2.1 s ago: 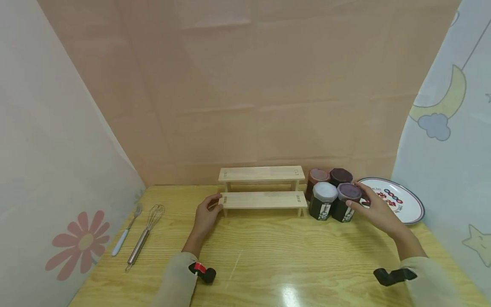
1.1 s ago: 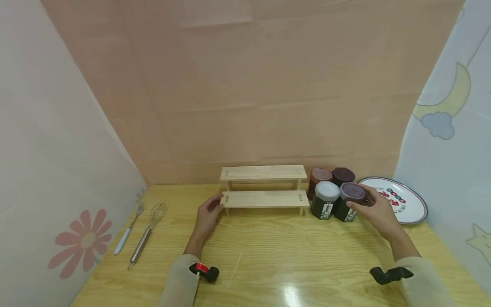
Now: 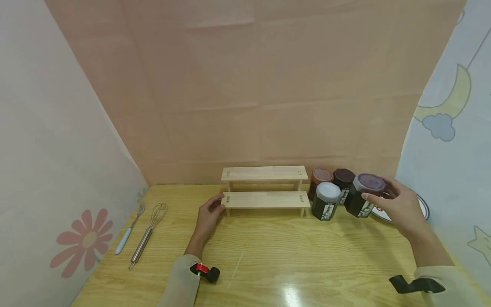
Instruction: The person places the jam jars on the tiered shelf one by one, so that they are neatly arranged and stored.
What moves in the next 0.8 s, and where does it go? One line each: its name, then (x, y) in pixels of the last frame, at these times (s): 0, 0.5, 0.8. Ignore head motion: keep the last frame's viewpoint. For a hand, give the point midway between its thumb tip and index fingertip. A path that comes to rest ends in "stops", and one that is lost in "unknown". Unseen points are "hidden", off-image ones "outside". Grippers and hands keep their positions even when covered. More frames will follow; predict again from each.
purple-lidded jam jar: (364, 195) (354, 178) (331, 172)
right hand: (377, 186) (369, 168) (342, 161)

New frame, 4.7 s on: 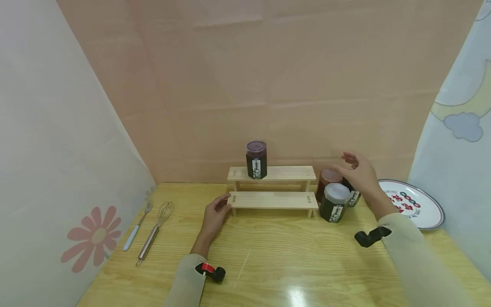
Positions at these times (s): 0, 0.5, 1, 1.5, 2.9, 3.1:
dark maroon-lidded jam jar: (351, 191) (351, 191) (352, 187) (353, 187) (363, 166) (357, 163)
right hand: (345, 158) (363, 170) (361, 180) (362, 181) (373, 158) (367, 155)

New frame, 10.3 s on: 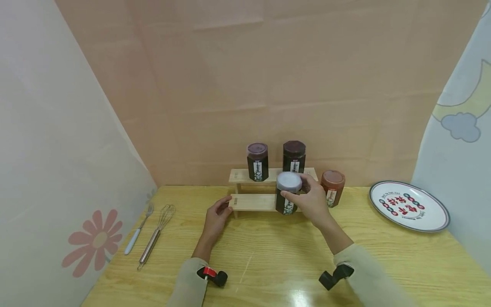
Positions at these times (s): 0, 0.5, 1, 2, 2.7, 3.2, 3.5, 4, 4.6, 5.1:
white-lidded jam jar: (288, 193) (267, 193) (260, 191) stops
right hand: (293, 184) (272, 184) (263, 183) (264, 184) (267, 183) (299, 180) (331, 172) (346, 170) (340, 180) (339, 181)

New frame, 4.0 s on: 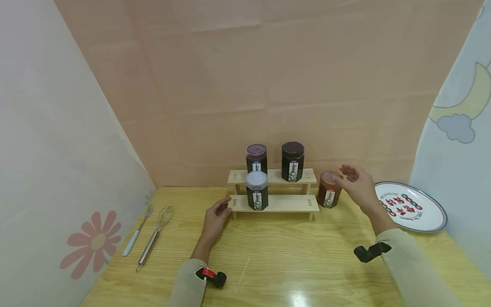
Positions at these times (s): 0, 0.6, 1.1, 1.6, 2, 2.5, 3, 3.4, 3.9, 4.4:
red jam jar: (329, 189) (330, 189) (330, 189) (334, 186) (334, 185) (321, 188) (303, 192) (296, 193) stops
right hand: (345, 171) (338, 181) (338, 181) (343, 177) (344, 176) (331, 179) (310, 183) (304, 184) stops

